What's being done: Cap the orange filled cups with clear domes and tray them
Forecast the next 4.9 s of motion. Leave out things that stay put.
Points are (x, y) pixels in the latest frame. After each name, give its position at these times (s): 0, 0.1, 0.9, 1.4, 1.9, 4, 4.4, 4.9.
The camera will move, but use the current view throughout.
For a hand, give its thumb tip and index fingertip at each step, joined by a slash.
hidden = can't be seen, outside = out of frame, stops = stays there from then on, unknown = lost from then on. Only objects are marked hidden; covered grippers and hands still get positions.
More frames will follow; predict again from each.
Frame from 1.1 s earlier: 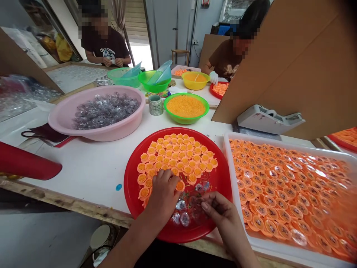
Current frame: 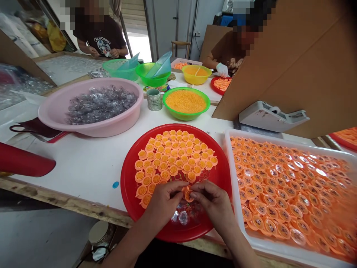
orange filled cup: hidden hidden hidden hidden hidden (182, 178) (184, 191) (181, 193)
left hand: (186, 192)/(194, 185) (185, 191)/(194, 185) (191, 201)/(198, 183) (192, 199)/(196, 183) (193, 198)/(198, 189) (183, 181)/(179, 171) (184, 194)/(186, 185) (184, 196)/(186, 185)
right hand: (191, 193)/(189, 190) (192, 193)/(190, 192) (200, 197)/(197, 197) (201, 196)/(199, 198) (200, 197)/(200, 199) unknown

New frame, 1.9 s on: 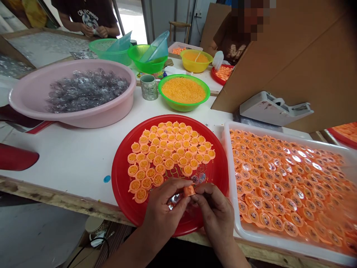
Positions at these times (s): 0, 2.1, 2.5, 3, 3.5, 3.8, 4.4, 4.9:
orange filled cup: hidden (178, 173) (179, 186) (176, 188) (177, 186) (178, 190) (183, 190) (183, 190)
clear plastic dome: hidden hidden hidden hidden (192, 191) (192, 192) (187, 189) (183, 190)
left hand: (189, 195)/(194, 186) (178, 176)/(174, 166) (179, 189)/(182, 180) (179, 192)/(181, 180) (182, 194)/(183, 178) (180, 186)/(184, 181) (183, 189)/(188, 179) (186, 195)/(194, 181)

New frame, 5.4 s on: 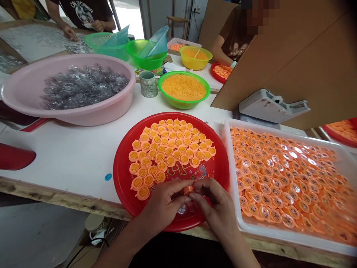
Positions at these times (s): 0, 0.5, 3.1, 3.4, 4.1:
right hand: (194, 193)/(193, 192) (200, 196)/(195, 199) unknown

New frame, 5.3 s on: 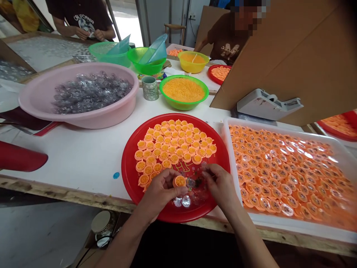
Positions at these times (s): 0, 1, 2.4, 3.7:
orange filled cup: (180, 181) (178, 182) (182, 180) (191, 192)
clear plastic dome: hidden (199, 193) (199, 184) (191, 191)
left hand: (189, 186)/(181, 180) (183, 178)/(183, 174) (186, 176)/(186, 170) (199, 200)/(202, 186)
right hand: (204, 172)/(200, 171) (203, 192)/(203, 200) (202, 184)/(200, 181) (197, 189)/(191, 187)

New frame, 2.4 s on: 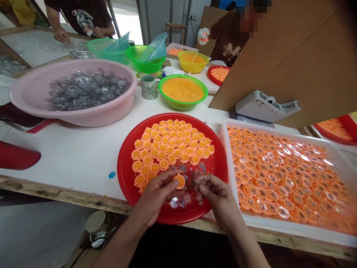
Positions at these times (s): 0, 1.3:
orange filled cup: (179, 181) (187, 193)
clear plastic dome: (196, 185) (188, 192)
left hand: (183, 177)/(183, 171) (196, 202)/(198, 187)
right hand: (199, 185)/(197, 182) (194, 191)/(188, 189)

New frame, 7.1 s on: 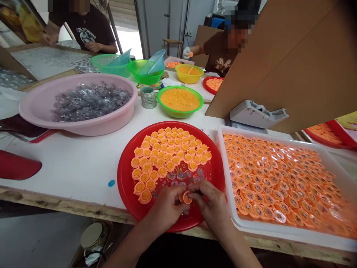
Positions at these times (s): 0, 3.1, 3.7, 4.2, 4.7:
orange filled cup: hidden (197, 170) (180, 186) (175, 190) (181, 190)
left hand: (193, 205)/(198, 194) (199, 174)/(194, 170) (191, 190)/(187, 177) (185, 195)/(183, 180) (191, 194)/(189, 181)
right hand: (191, 192)/(189, 193) (315, 150)/(313, 149) (197, 194)/(189, 191) (194, 196)/(191, 189) (196, 198)/(193, 188)

